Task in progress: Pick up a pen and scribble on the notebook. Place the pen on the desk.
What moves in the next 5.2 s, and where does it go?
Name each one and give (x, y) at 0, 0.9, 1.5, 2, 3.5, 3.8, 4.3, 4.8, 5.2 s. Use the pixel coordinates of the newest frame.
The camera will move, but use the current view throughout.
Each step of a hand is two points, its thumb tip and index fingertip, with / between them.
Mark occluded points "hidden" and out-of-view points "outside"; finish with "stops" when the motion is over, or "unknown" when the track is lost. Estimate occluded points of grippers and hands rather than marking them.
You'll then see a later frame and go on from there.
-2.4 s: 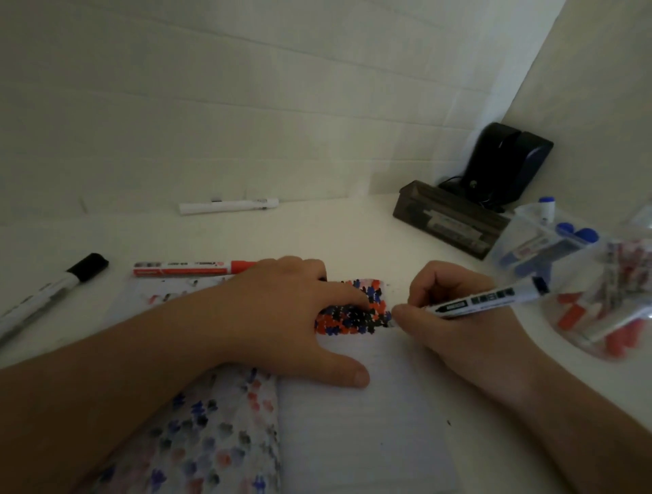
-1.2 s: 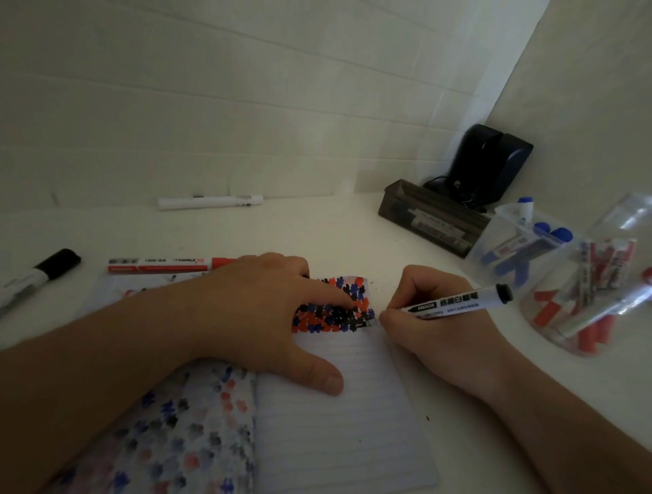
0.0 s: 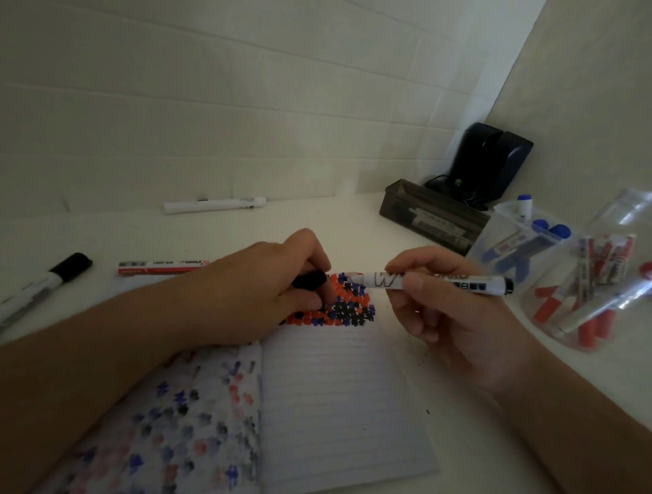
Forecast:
black whiteboard marker: (428, 282) (380, 267) (372, 268) (368, 278) hidden hidden hidden hidden hidden
red and white marker: (175, 268) (175, 268) (175, 268) (175, 268) (337, 233) (352, 249) (361, 264) (369, 268) (446, 292)
left hand: (323, 296)/(325, 274) (340, 267)/(349, 262) (340, 265)/(351, 260) (343, 274)/(347, 274) (331, 257)/(345, 259) (334, 279)/(320, 263) (341, 275)/(348, 283) (361, 301)/(352, 254) (358, 368)/(371, 290)
right hand: (398, 282)/(389, 276) (395, 279)/(387, 257) (390, 284)/(377, 265) (366, 290)/(362, 277) (378, 205)/(327, 234) (346, 238)/(358, 245) (341, 250)/(362, 264) (361, 254)/(361, 252) (394, 303)/(410, 305)

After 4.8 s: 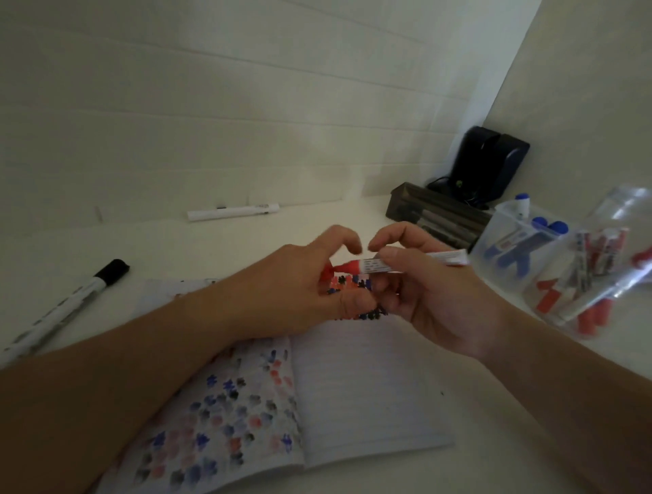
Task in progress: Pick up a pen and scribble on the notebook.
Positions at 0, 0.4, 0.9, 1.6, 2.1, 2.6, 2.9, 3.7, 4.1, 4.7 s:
red and white marker: (392, 263) (457, 283) (447, 287) (452, 286) (449, 285) (459, 274) (429, 277) (356, 301) (383, 286) hidden
left hand: (380, 295)/(368, 254) (378, 356)/(385, 287) (379, 353)/(390, 289) (379, 354)/(389, 290) (378, 353)/(390, 288) (347, 287)/(353, 275) (351, 288)/(355, 276) (365, 310)/(354, 305) (356, 291)/(369, 247) (344, 297)/(358, 274)
right hand: (377, 253)/(378, 251) (407, 297)/(423, 298) (401, 295)/(422, 304) (405, 294)/(425, 304) (404, 293)/(425, 302) (413, 269)/(420, 276) (433, 266)/(398, 272) (367, 303)/(363, 285) (382, 289)/(383, 281) outside

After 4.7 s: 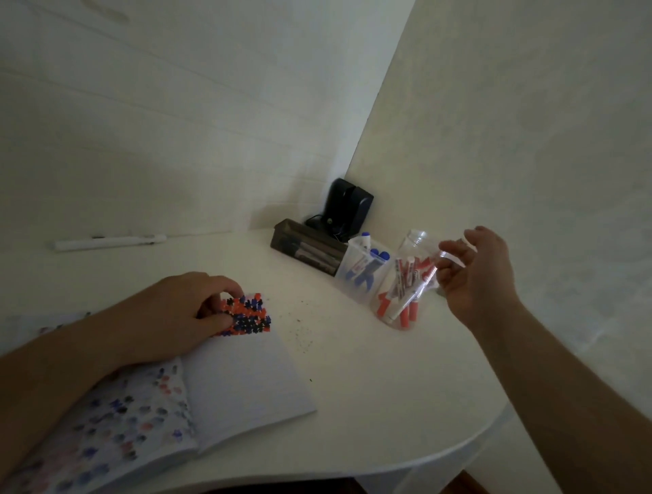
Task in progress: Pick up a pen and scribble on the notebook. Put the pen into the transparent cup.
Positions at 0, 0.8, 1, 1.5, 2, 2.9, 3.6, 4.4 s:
thick white marker: (110, 242) (110, 242) (124, 248) (226, 252) (274, 275) (246, 302) stops
left hand: (232, 315)/(245, 295) (132, 261)/(129, 230) (123, 257)/(115, 238) (204, 258)/(215, 254) (237, 281)/(244, 282) (199, 362)/(195, 325) (195, 365)/(195, 327) (198, 363)/(203, 316)
right hand: (464, 240)/(464, 233) (217, 303)/(209, 277) (226, 294)/(224, 271) (235, 272)/(244, 245) (246, 262)/(249, 273) (208, 320)/(218, 319) stops

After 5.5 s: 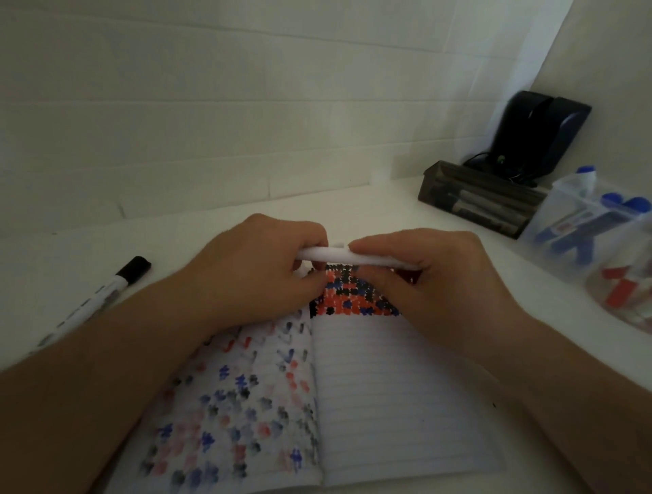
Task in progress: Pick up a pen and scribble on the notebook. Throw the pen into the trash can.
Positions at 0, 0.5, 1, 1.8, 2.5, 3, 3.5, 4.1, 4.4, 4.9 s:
thick white marker: (357, 257) (345, 278) (374, 291) outside hidden hidden hidden hidden hidden hidden
thin white pen with blue band: (312, 249) (312, 249) (312, 249) (312, 249) (312, 249) (312, 249) (370, 217) (384, 226) (385, 229) (449, 247)
left hand: (326, 271)/(320, 268) (344, 295)/(339, 284) (375, 362)/(370, 309) outside unknown
right hand: (367, 267)/(355, 240) (346, 280)/(339, 272) (375, 304)/(380, 286) outside outside (377, 284)/(373, 275) (385, 224)/(409, 226) (423, 219)/(426, 223) (421, 219)/(431, 220) (401, 250)/(421, 260)

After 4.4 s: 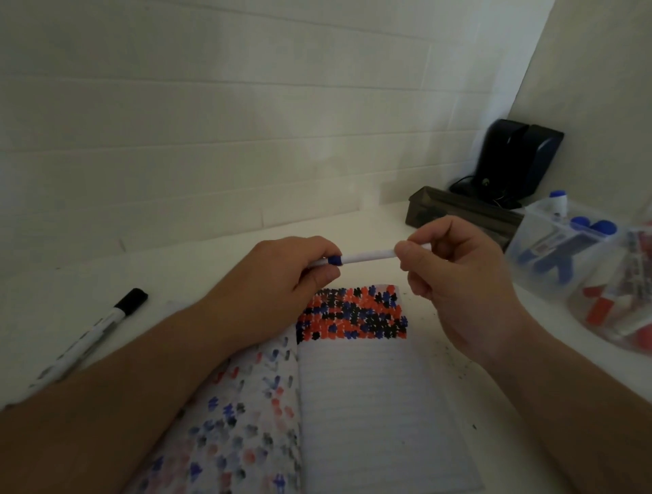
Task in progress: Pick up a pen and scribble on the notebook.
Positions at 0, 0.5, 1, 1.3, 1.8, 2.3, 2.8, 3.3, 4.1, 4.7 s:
thin white pen with blue band: (369, 256) (424, 273) (435, 261) (392, 310) (370, 317) (365, 323) (365, 324) (366, 323) (380, 303) (390, 280)
left hand: (337, 263)/(341, 266) (381, 285)/(364, 302) (348, 303)/(342, 280) (329, 386)/(320, 329) (326, 393)/(326, 325) (325, 396)/(318, 337) (325, 397)/(318, 337) (325, 397)/(318, 336) (324, 359)/(325, 302) (327, 298)/(326, 290)
right hand: (398, 246)/(407, 247) (377, 278)/(394, 288) (404, 270)/(408, 271) (339, 321)/(345, 322) (328, 329)/(337, 334) (319, 336)/(333, 341) (319, 340)/(337, 343) (323, 337)/(335, 341) (333, 315)/(337, 315) (388, 286)/(359, 281)

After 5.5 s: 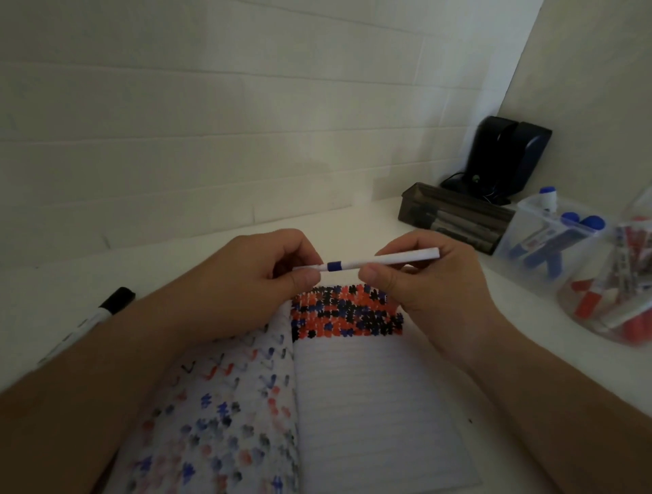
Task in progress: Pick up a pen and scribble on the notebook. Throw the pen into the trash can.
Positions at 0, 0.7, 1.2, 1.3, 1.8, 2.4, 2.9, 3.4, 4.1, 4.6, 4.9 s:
thin white pen with blue band: (369, 262) (383, 255) (356, 270) (354, 280) (347, 299) (472, 405) outside hidden hidden hidden hidden
white marker with black cap: (73, 338) (73, 338) (73, 338) (73, 338) (73, 338) (73, 338) (73, 338) (73, 338) (73, 338) (74, 335) (211, 239)
left hand: (318, 269)/(318, 275) (318, 268)/(321, 268) (314, 267)/(318, 270) (318, 272)/(319, 279) (336, 310)/(335, 285) (481, 441)/(474, 411) outside outside (428, 409)/(457, 403) (74, 349)/(68, 324) (212, 240)/(213, 222)
right hand: (364, 270)/(370, 261) (390, 241)/(377, 248) (367, 270)/(357, 264) (357, 282)/(352, 275) (324, 298)/(329, 302) (454, 410)/(447, 395) outside outside outside/(529, 469) (202, 363)/(212, 333) (250, 305)/(260, 244)

